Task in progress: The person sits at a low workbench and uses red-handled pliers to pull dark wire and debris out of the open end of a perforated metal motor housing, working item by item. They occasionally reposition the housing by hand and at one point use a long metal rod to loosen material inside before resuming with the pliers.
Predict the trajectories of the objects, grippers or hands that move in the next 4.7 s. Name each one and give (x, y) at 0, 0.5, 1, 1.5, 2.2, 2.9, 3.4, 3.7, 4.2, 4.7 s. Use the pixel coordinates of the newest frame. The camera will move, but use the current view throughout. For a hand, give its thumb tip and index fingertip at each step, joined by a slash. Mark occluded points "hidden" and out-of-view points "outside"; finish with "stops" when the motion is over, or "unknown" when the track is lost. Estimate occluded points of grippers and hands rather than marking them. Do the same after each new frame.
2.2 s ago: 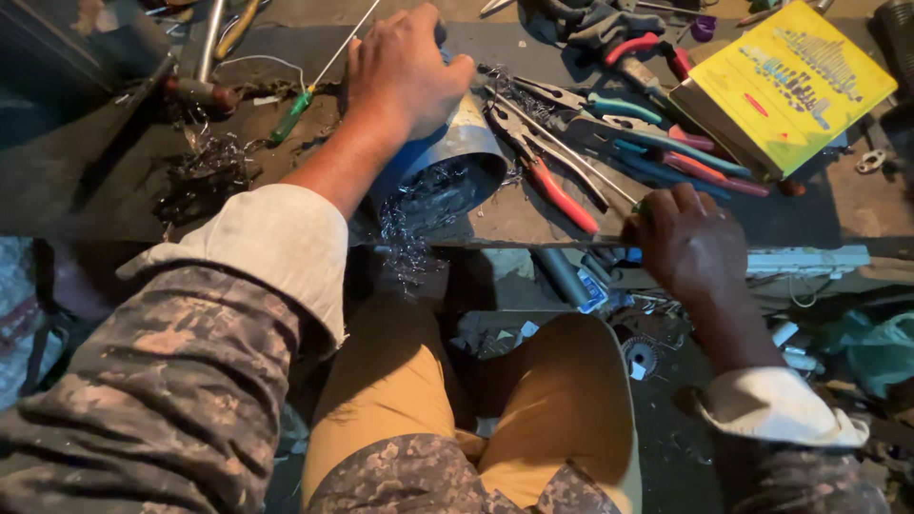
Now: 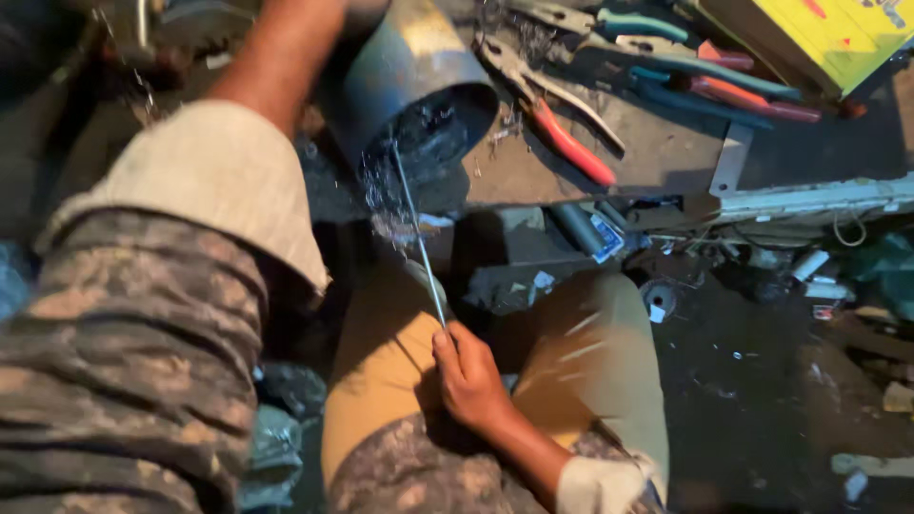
blue perforated metal motor housing: hidden hidden (415, 84) (414, 81) (414, 76) (414, 82) (403, 84) (405, 86) (426, 117) (442, 112)
long screwdriver with green handle: (433, 288) (481, 287) (463, 313) (649, 191) (630, 101) (573, 80) stops
pliers with two red handles: (693, 71) (693, 71) (693, 71) (693, 71) (693, 71) (689, 54) (698, 61) (776, 78) (506, 355) (447, 251)
right hand: (436, 335)/(440, 356) (491, 342)/(492, 330) (475, 335)/(457, 346) (709, 261)/(690, 230) (697, 164)/(710, 129) (693, 70)/(687, 30) (684, 52)/(718, 10) (792, 68)/(773, 71) (532, 431)/(505, 371) (487, 316)/(431, 261)

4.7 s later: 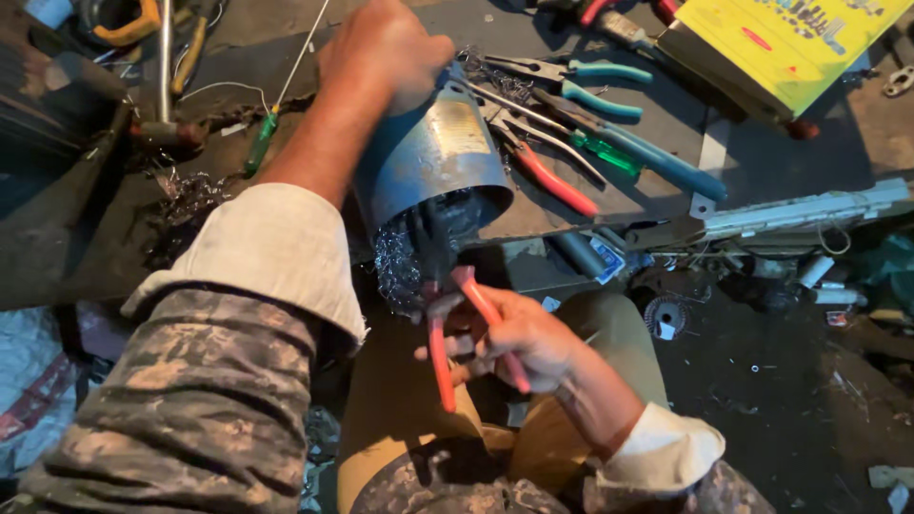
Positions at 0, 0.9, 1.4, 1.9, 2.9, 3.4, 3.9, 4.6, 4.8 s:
blue perforated metal motor housing: (434, 160) hidden hidden (451, 139) (418, 149) (438, 146) (402, 133) (418, 107) (420, 101)
pliers with two red handles: (447, 290) (477, 276) (469, 262) (469, 258) (460, 256) (462, 265) (476, 311) (471, 222) (454, 204)
right hand: (489, 351)/(432, 301) (494, 332)/(489, 304) (491, 328)/(487, 298) (476, 313)/(483, 295) (480, 295)/(455, 275) (468, 313)/(481, 295) (482, 352)/(492, 309) (510, 290)/(465, 260) (504, 256)/(458, 228)

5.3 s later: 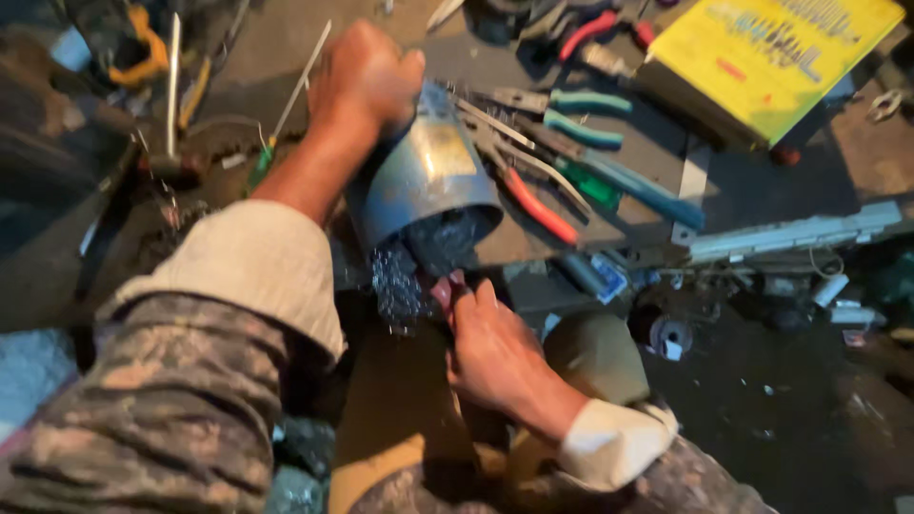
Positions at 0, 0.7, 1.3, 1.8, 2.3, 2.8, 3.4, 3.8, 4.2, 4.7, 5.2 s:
pliers with two red handles: (447, 286) (447, 290) (466, 306) (442, 283) (449, 276) (433, 272) (399, 245) (432, 278) (434, 268) (419, 268) (424, 262)
left hand: (421, 57)/(393, 62) (446, 57)/(412, 65) (419, 64)/(395, 69) (439, 79)/(417, 78) (432, 77)/(411, 85) (404, 76)/(384, 83) stops
right hand: (459, 352)/(462, 304) (452, 341)/(458, 320) (498, 387)/(457, 313) (488, 355)/(431, 292) (499, 334)/(452, 300) (435, 342)/(428, 307) (415, 320)/(424, 298) (483, 347)/(424, 298) (483, 326)/(426, 282) (427, 326)/(431, 290) (434, 325)/(434, 270)

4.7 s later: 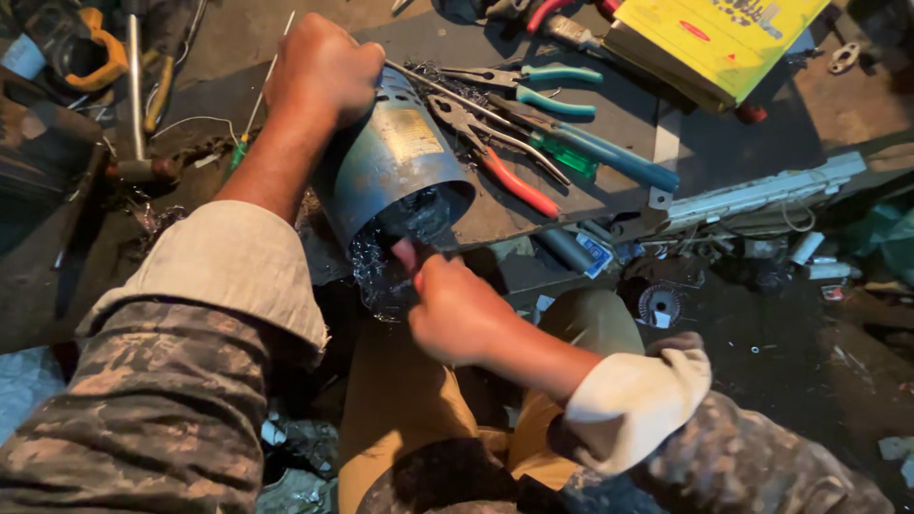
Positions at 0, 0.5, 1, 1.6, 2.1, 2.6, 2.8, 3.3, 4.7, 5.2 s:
pliers with two red handles: (406, 251) (410, 245) (426, 259) (411, 258) (397, 233) (422, 268) (422, 263) (413, 256) (424, 251) (417, 253)
right hand: (419, 309)/(420, 273) (427, 308)/(422, 252) (488, 317)/(418, 279) (438, 319)/(418, 289) (420, 284)/(403, 233) (476, 330)/(417, 292) (481, 326)/(417, 284) (439, 319)/(420, 282) (473, 303)/(429, 276) (433, 313)/(428, 294)

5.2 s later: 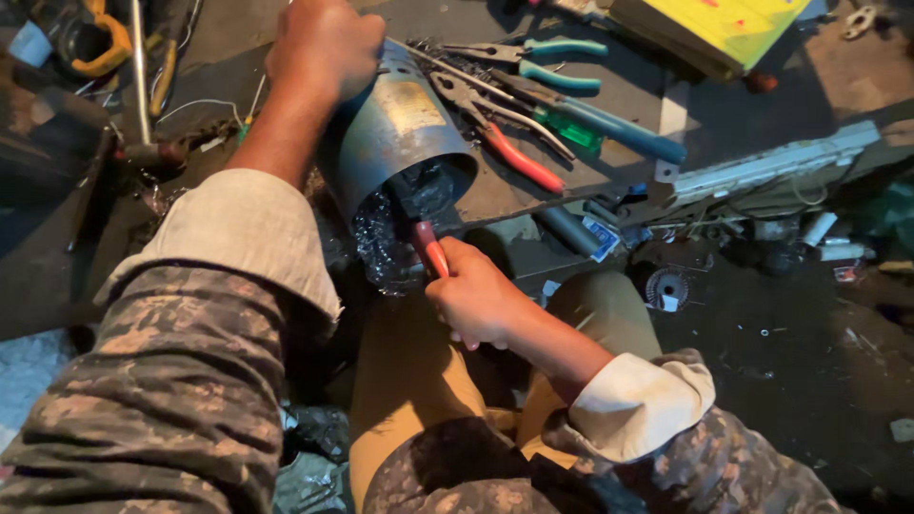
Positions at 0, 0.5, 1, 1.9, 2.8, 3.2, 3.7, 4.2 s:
blue perforated metal motor housing: (398, 134) (399, 134) (401, 136) (403, 138) (389, 140) (380, 139) (402, 141) (417, 129)
pliers with two red handles: (423, 233) (464, 246) (446, 249) (418, 228) (457, 225) (443, 246) (444, 259) (433, 240)
left hand: (367, 28)/(350, 32) (369, 31)/(351, 37) (369, 29)/(352, 31) (367, 28)/(351, 29) (365, 38)/(358, 36) (367, 36)/(347, 51) (387, 24)/(369, 33) (398, 15)/(387, 6)
right hand: (440, 292)/(435, 274) (500, 305)/(460, 256) (515, 313)/(450, 263) (423, 297)/(409, 272) (462, 308)/(444, 260) (449, 315)/(436, 271) (467, 332)/(443, 285) (494, 300)/(434, 266)

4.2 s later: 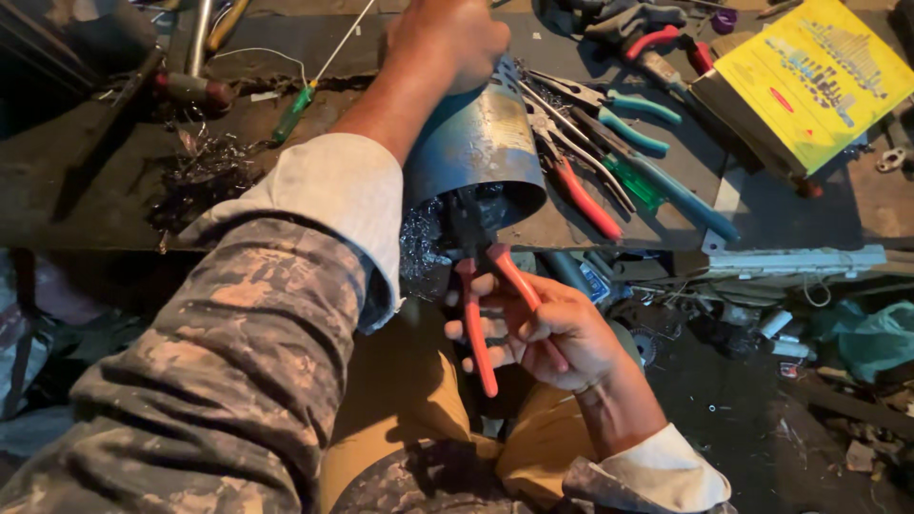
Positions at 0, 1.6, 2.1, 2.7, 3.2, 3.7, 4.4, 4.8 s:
blue perforated metal motor housing: (474, 146) hidden hidden (471, 149) (469, 149) (485, 164) stops
pliers with two red handles: (483, 260) (519, 228) (537, 247) (576, 316) (567, 253) (596, 348) (559, 457) (556, 465)
right hand: (533, 334)/(476, 286) (548, 287)/(526, 238) (561, 319)/(547, 271) (624, 424)/(557, 309) (573, 336)/(565, 258) (647, 481)/(608, 365) outside/(570, 477) outside/(575, 485)

